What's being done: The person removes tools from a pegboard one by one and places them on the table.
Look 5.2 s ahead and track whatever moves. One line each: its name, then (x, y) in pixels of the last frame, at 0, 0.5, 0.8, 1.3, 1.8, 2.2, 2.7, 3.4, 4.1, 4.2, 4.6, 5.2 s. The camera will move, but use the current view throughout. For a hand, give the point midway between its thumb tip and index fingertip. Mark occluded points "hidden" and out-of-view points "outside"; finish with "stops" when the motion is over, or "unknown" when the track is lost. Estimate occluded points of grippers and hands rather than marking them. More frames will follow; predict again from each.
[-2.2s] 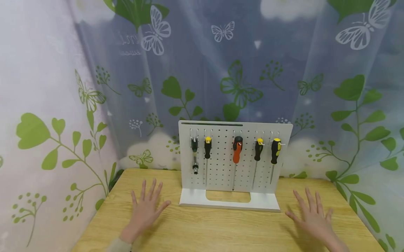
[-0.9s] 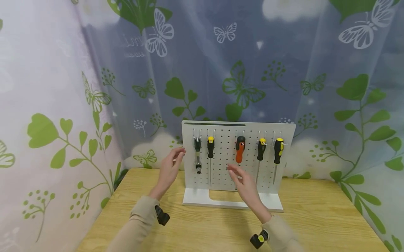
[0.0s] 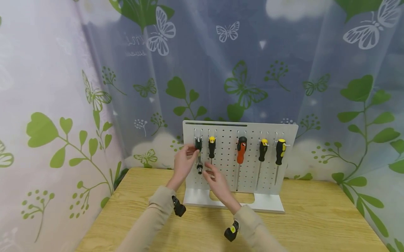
ratchet wrench with green handle: (199, 155) (200, 155) (201, 156) (199, 158) (199, 160) (199, 161) (199, 163) (199, 171) (197, 185) (196, 188) (193, 199) (190, 211)
left hand: (198, 147) (199, 148) (199, 149) (199, 148) (200, 148) (201, 149) (200, 150) (200, 158) (198, 171) (198, 173) (195, 184) (192, 194)
right hand: (204, 165) (202, 165) (202, 164) (201, 167) (201, 170) (202, 170) (202, 172) (201, 180) (198, 193) (198, 196) (195, 207) (192, 219)

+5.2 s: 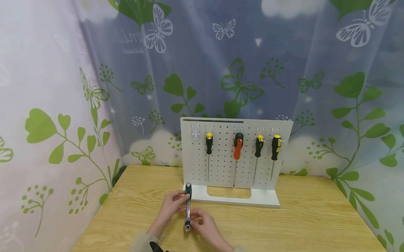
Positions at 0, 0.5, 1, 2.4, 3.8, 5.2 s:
ratchet wrench with green handle: (188, 206) (187, 211) (187, 218) (184, 224) stops
left hand: (189, 191) (188, 196) (188, 202) (186, 206) (190, 170) (205, 143)
right hand: (190, 214) (188, 221) (188, 219) (185, 226) (208, 183) (211, 169)

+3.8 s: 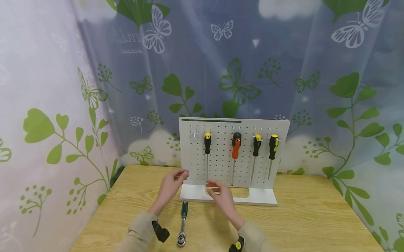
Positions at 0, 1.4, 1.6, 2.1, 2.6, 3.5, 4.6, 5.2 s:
black and yellow screwdriver: (207, 156) (207, 156) (208, 157) (207, 160) (206, 164) (206, 168) (203, 195) (204, 212)
left hand: (189, 170) (204, 143) (205, 142) (206, 143) (205, 145) (206, 149) (201, 172) (202, 187)
right hand: (207, 182) (209, 168) (208, 171) (207, 174) (204, 180) (204, 185) (202, 207) (203, 222)

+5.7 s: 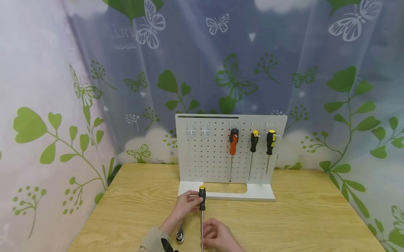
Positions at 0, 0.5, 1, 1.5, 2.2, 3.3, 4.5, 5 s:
black and yellow screwdriver: (203, 216) (203, 222) (203, 224) stops
left hand: (202, 193) (203, 201) (203, 203) (202, 203) (200, 200) (213, 153) (231, 142) (232, 144)
right hand: (201, 229) (202, 231) (202, 233) (202, 233) (207, 222) (234, 165) (232, 171) (231, 175)

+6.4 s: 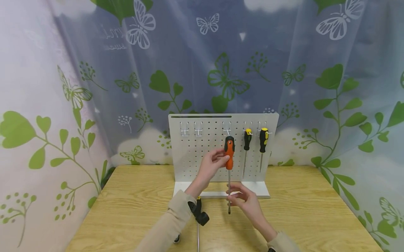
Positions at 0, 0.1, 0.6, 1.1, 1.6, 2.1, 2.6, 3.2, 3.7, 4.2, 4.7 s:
orange and black screwdriver: (229, 173) (228, 174) (225, 188) (223, 203) (223, 214) (223, 224) (222, 228) stops
left hand: (226, 152) (226, 154) (222, 165) (219, 178) (218, 190) (219, 200) (218, 204) (218, 204) (217, 204) (214, 196) (218, 174)
right hand: (226, 188) (226, 189) (224, 199) (223, 212) (222, 226) (224, 238) (224, 244) (224, 243) (223, 237) (227, 226) (235, 199)

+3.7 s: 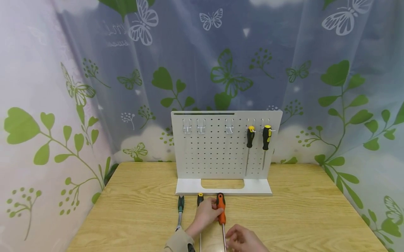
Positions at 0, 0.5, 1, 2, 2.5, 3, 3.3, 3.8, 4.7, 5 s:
black and yellow screwdriver: (249, 149) (249, 149) (249, 149) (249, 149) (248, 151) (249, 153) (250, 155) (251, 157) (254, 159) (256, 160)
left hand: (219, 201) (216, 193) (220, 171) (232, 146) (237, 143) (247, 139) (247, 140) (249, 141) (251, 142) (252, 143)
right hand: (226, 234) (229, 223) (237, 197) (247, 160) (246, 161) (246, 165) (246, 166) (247, 168) (250, 172) (251, 173)

